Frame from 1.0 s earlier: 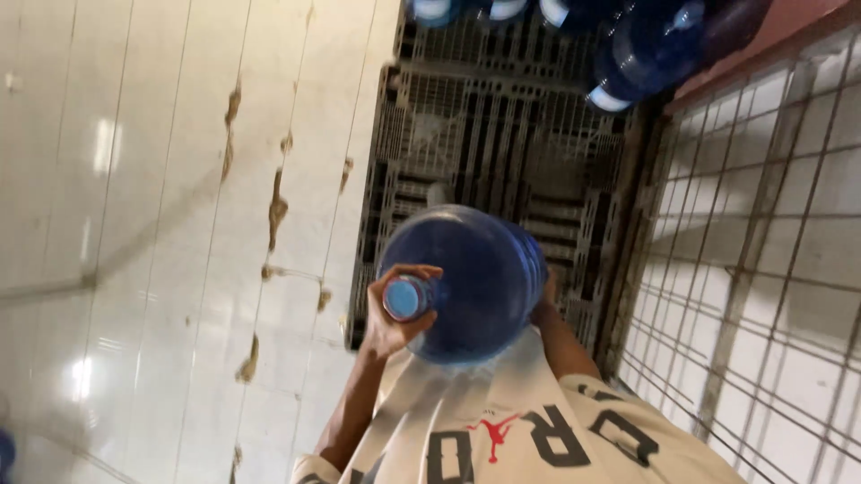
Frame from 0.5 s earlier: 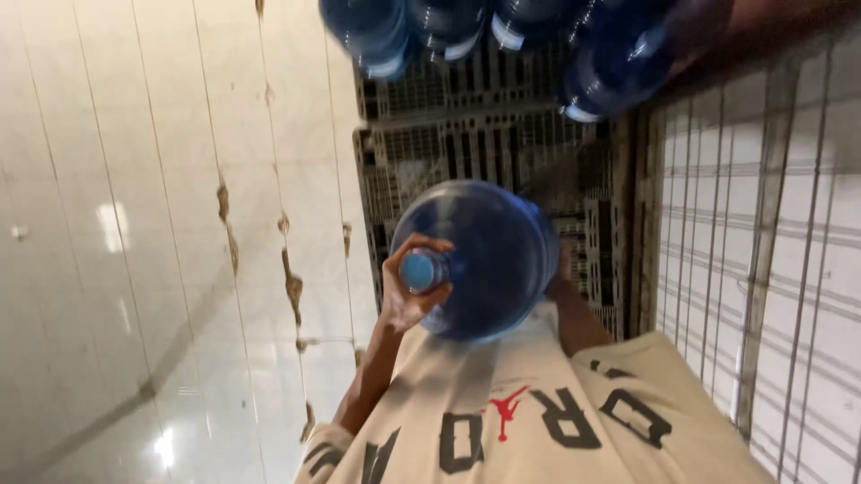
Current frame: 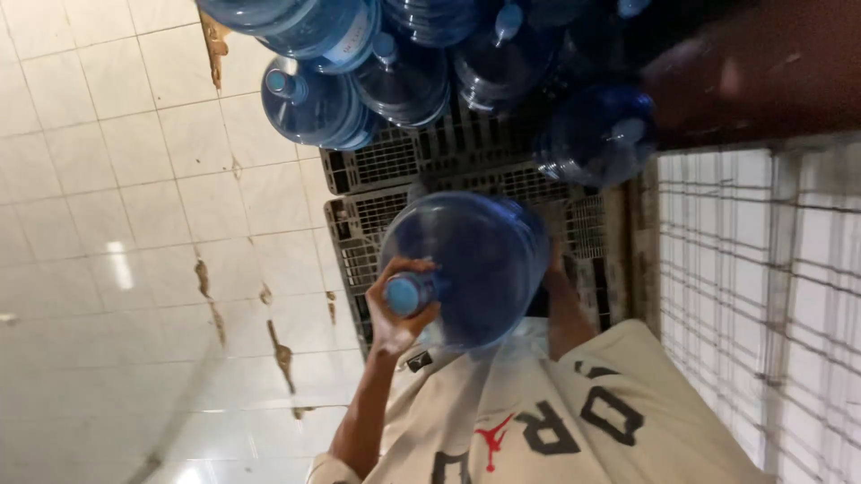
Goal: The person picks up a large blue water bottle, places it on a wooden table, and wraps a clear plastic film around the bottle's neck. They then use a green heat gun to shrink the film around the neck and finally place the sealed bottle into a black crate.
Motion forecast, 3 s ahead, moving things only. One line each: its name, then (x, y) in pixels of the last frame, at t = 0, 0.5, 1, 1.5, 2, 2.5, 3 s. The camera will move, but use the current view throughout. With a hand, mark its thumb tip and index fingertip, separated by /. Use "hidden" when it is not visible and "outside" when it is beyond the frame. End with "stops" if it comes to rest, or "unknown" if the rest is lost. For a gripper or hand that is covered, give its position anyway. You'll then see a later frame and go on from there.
large blue water bottle: (465, 272) (471, 190) (471, 180) (497, 169) (501, 175) (494, 156) (497, 157)
left hand: (435, 305)/(426, 268) (451, 192)/(447, 169) (458, 178)/(450, 160) (515, 175)/(507, 155) (521, 185)/(521, 159) (517, 157)/(509, 135) (519, 162)/(513, 142)
right hand: (528, 229)/(520, 217) (538, 177)/(521, 170) (541, 158)/(527, 149) (542, 165)/(531, 157) (532, 207)/(523, 200) (534, 180)/(527, 174) (522, 187)/(518, 179)

